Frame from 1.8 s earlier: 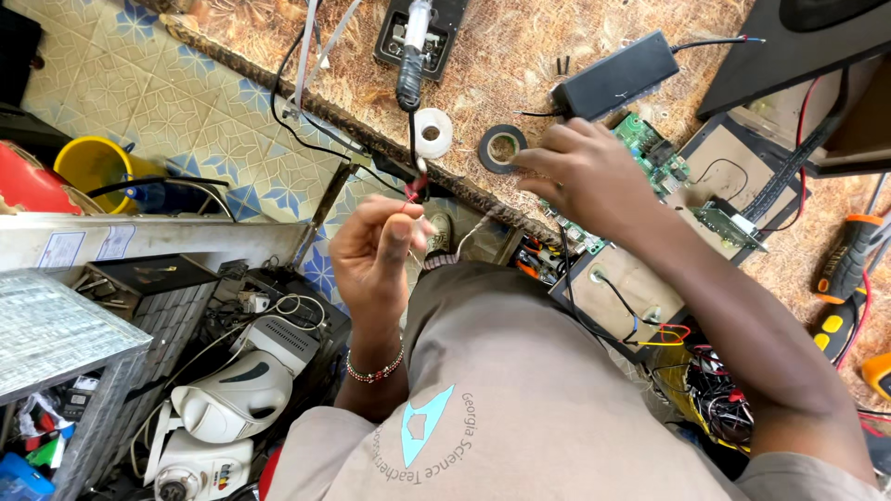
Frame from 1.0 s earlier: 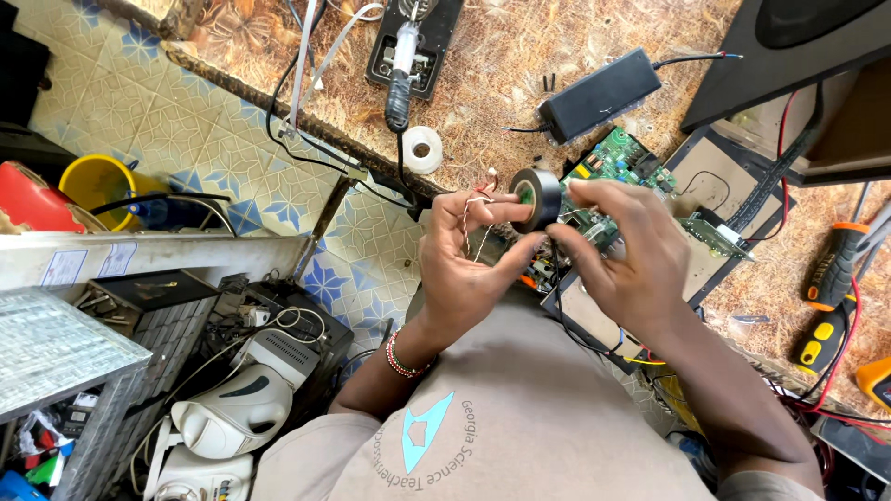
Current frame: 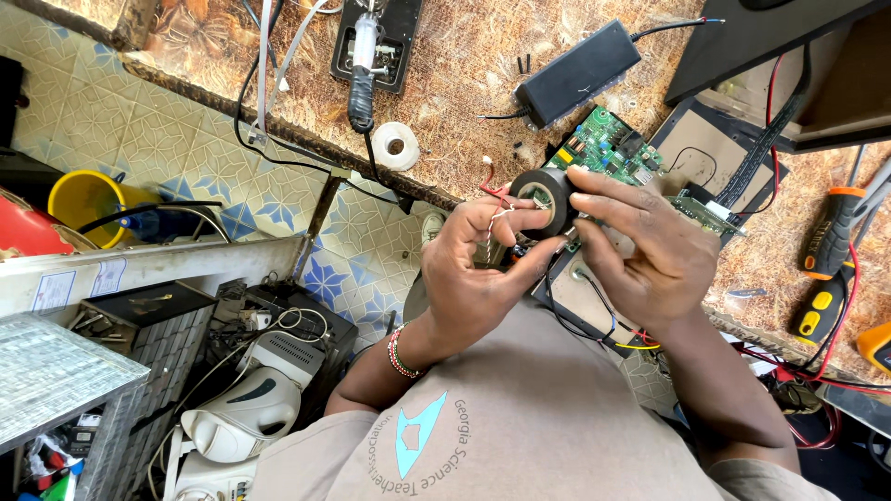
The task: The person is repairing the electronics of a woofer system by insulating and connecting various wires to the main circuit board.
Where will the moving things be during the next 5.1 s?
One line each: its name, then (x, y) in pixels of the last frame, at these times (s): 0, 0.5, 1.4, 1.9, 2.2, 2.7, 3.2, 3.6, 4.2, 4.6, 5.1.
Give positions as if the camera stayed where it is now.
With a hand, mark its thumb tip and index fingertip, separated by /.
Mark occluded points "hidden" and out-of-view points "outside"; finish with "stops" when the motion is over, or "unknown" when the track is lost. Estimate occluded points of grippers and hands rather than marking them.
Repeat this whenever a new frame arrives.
black electrical tape roll: (540, 203) (567, 217) (580, 279) (560, 206) (548, 204) (541, 212) (532, 235) (496, 239) (483, 240) (489, 236) (477, 211)
red and white wire with connector: (504, 206) (528, 215) (539, 208) (532, 203) (530, 198) (528, 225) (517, 237) (478, 243) (474, 239) (484, 231) (471, 205)
left hand: (562, 239)/(510, 246) (571, 253)/(529, 263) (559, 247)/(544, 236) (581, 243)/(556, 223) (562, 232)/(541, 222) (545, 250)/(533, 268) (549, 269)/(518, 279) (514, 270)/(491, 263) (504, 274)/(471, 265) (504, 264)/(483, 260) (492, 231)/(474, 243)
right hand: (573, 216)/(575, 207) (618, 206)/(616, 217) (612, 250)/(603, 254) (579, 236)/(600, 192) (576, 218)/(584, 214) (585, 223)/(581, 230) (563, 251)/(577, 239) (525, 229)/(533, 227) (519, 287)/(507, 219) (522, 263)/(539, 248) (509, 207)/(527, 203)

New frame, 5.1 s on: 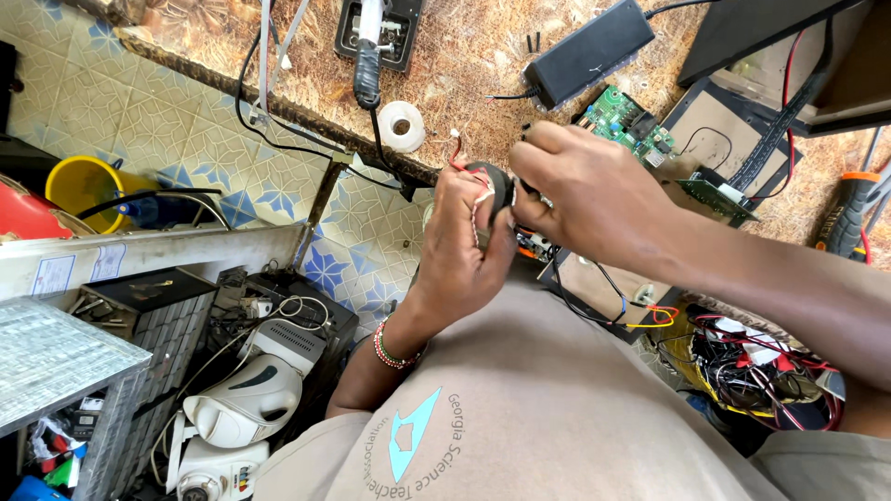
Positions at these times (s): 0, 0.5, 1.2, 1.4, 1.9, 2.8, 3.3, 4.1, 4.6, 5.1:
black electrical tape roll: (489, 192) (462, 197) (486, 132) (507, 141) stops
red and white wire with connector: (483, 185) (438, 188) (442, 211) (473, 224) (511, 238) (519, 221) (547, 210) (551, 204) stops
short piece of black tape: hidden (515, 107) (517, 128) (518, 135) (644, 60) (645, 143) (568, 223) (572, 215) (571, 214) (572, 201)
left hand: (504, 212)/(486, 224) (465, 222)/(445, 208) (415, 220)/(453, 244) (436, 253)/(464, 281) (533, 258)/(543, 251) (513, 231)/(517, 219) (547, 226)/(542, 213) (544, 210)/(546, 196) (546, 205)/(544, 201) (553, 218)/(549, 203)
right hand: (520, 189)/(539, 185) (526, 152)/(508, 107) (481, 168)/(479, 127) (506, 225)/(504, 133) (567, 157)/(630, 62) (656, 169)/(624, 150) (573, 234)/(562, 219) (571, 224)/(573, 211) (563, 225)/(565, 211) (573, 211)/(578, 197)

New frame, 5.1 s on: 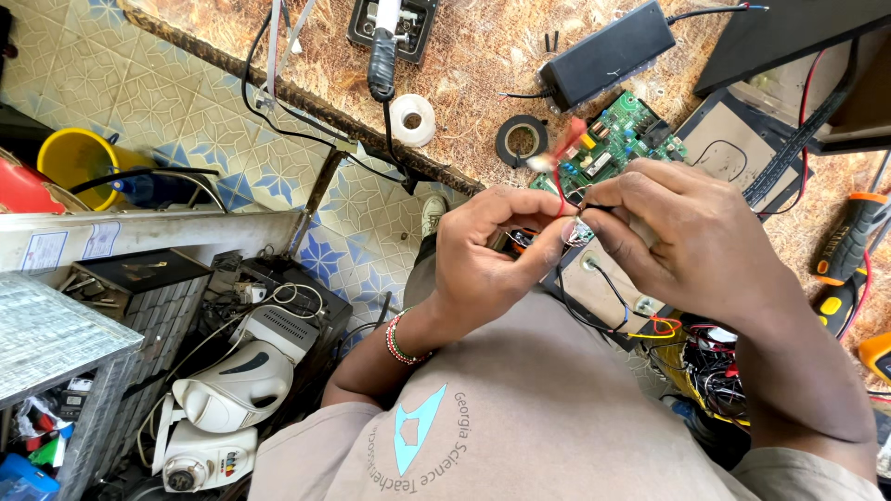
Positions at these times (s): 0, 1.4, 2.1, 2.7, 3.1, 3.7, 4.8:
short piece of black tape: (586, 207) (587, 211) (573, 221) (588, 212) (588, 220) hidden hidden
right hand: (587, 217)/(593, 203) (588, 223)/(590, 210) (584, 221)/(598, 215) (598, 198)/(603, 209) (601, 215)/(592, 216) (586, 221)/(593, 208) (589, 203)/(601, 203)

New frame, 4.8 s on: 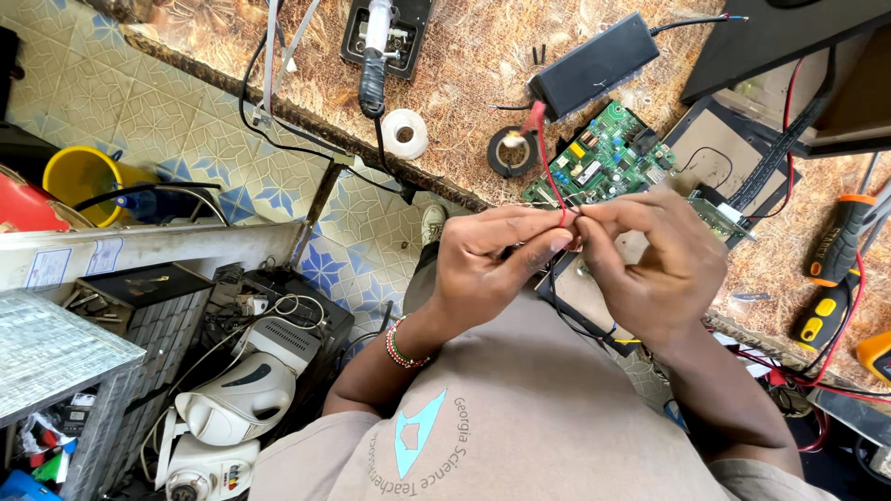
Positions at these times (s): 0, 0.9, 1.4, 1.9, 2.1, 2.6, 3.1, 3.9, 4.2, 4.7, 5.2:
black electrical tape roll: (512, 150) (512, 150) (512, 150) (512, 150) (512, 150) (512, 142) (566, 148) (586, 180) (579, 200) (618, 238) (578, 204)
red and white wire with connector: (562, 212) (554, 225) (542, 207) (536, 218) (524, 207) (460, 228) (474, 92) stops
left hand: (565, 240)/(567, 216) (563, 252)/(561, 237) (551, 226)/(547, 213) (548, 239)/(540, 224) (511, 231)/(509, 205) (454, 198)/(452, 159) (535, 157)/(534, 120) (556, 201)/(552, 172) (517, 190)/(516, 179) (509, 291)/(513, 127) (534, 212)/(530, 198)
right hand: (578, 209)/(589, 209) (574, 240)/(599, 222) (561, 225)/(580, 216) (556, 220)/(563, 201) (537, 222)/(541, 214) (516, 168)/(517, 152) (566, 184)/(580, 158) (572, 224)/(585, 194) (578, 240)/(588, 216) (628, 231)/(627, 237) (545, 254)/(564, 202)

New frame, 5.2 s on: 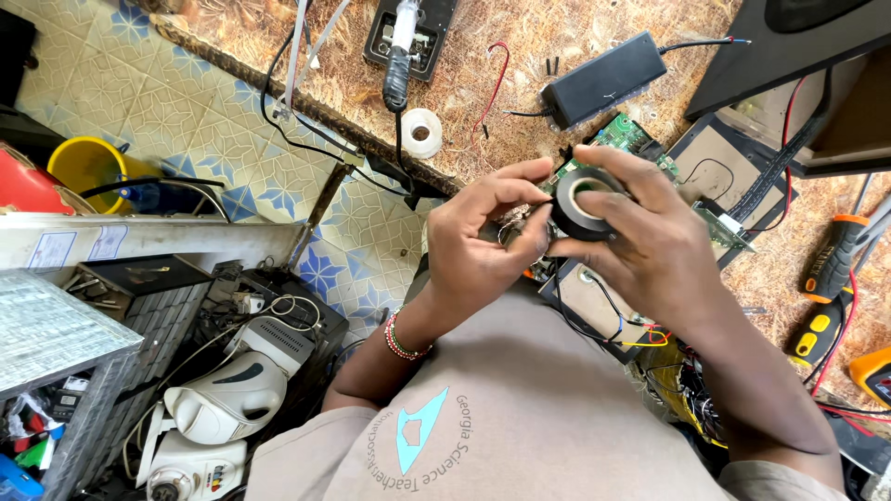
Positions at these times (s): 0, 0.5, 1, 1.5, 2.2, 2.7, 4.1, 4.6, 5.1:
black electrical tape roll: (589, 203) (522, 246) (518, 147) stops
red and white wire with connector: (491, 100) (491, 100) (491, 100) (491, 100) (517, 151) (522, 171) (530, 178) (541, 180) (546, 186)
short piece of black tape: hidden hidden (467, 182) (532, 169) (535, 214) (543, 186) (554, 195) hidden hidden
left hand: (547, 210)/(544, 196) (474, 221)/(479, 232) (450, 211)/(465, 177) (474, 190)/(479, 174) (513, 167)/(511, 160) (524, 186)/(527, 169) (542, 194)/(547, 186) (549, 203)/(556, 185) (553, 210)/(554, 187)
right hand: (554, 252)/(575, 202) (527, 277)/(491, 235) (505, 179)/(516, 148) (540, 173)/(539, 168) (542, 218)/(539, 213) (550, 194)/(555, 185) (553, 215)/(564, 191) (566, 204)/(556, 204) (564, 210)/(567, 210)

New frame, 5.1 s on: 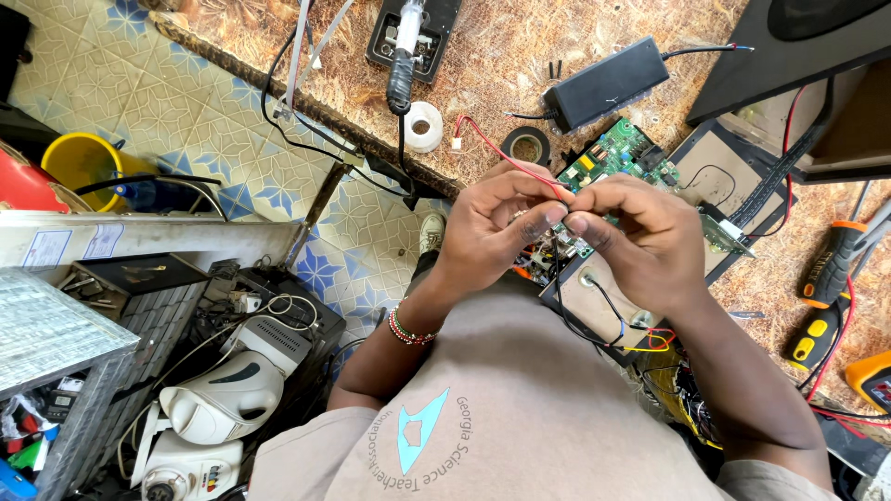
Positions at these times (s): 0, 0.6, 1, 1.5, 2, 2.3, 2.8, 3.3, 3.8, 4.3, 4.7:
red and white wire with connector: (554, 188) (552, 183) (542, 180) (542, 190) (536, 194) (533, 194) (534, 191) (546, 192) (552, 197) (558, 205) (553, 216)
left hand: (560, 212)/(561, 189) (554, 208)/(552, 192) (540, 198)/(547, 192) (543, 206)/(549, 217) (550, 213)/(549, 197) (545, 205)/(542, 201) (537, 205)/(535, 189) (530, 205)/(535, 192) (550, 216)/(562, 198) (566, 227)/(564, 206) (563, 230)/(564, 215)
right hand: (571, 212)/(574, 212) (562, 206)/(567, 212) (557, 208)/(557, 206) (555, 229)/(557, 225) (567, 213)/(573, 207) (561, 231)/(565, 233) (535, 262)/(564, 256) (536, 333)/(561, 269) (577, 215)/(575, 204) (580, 220)/(580, 224) (572, 237)/(564, 239)

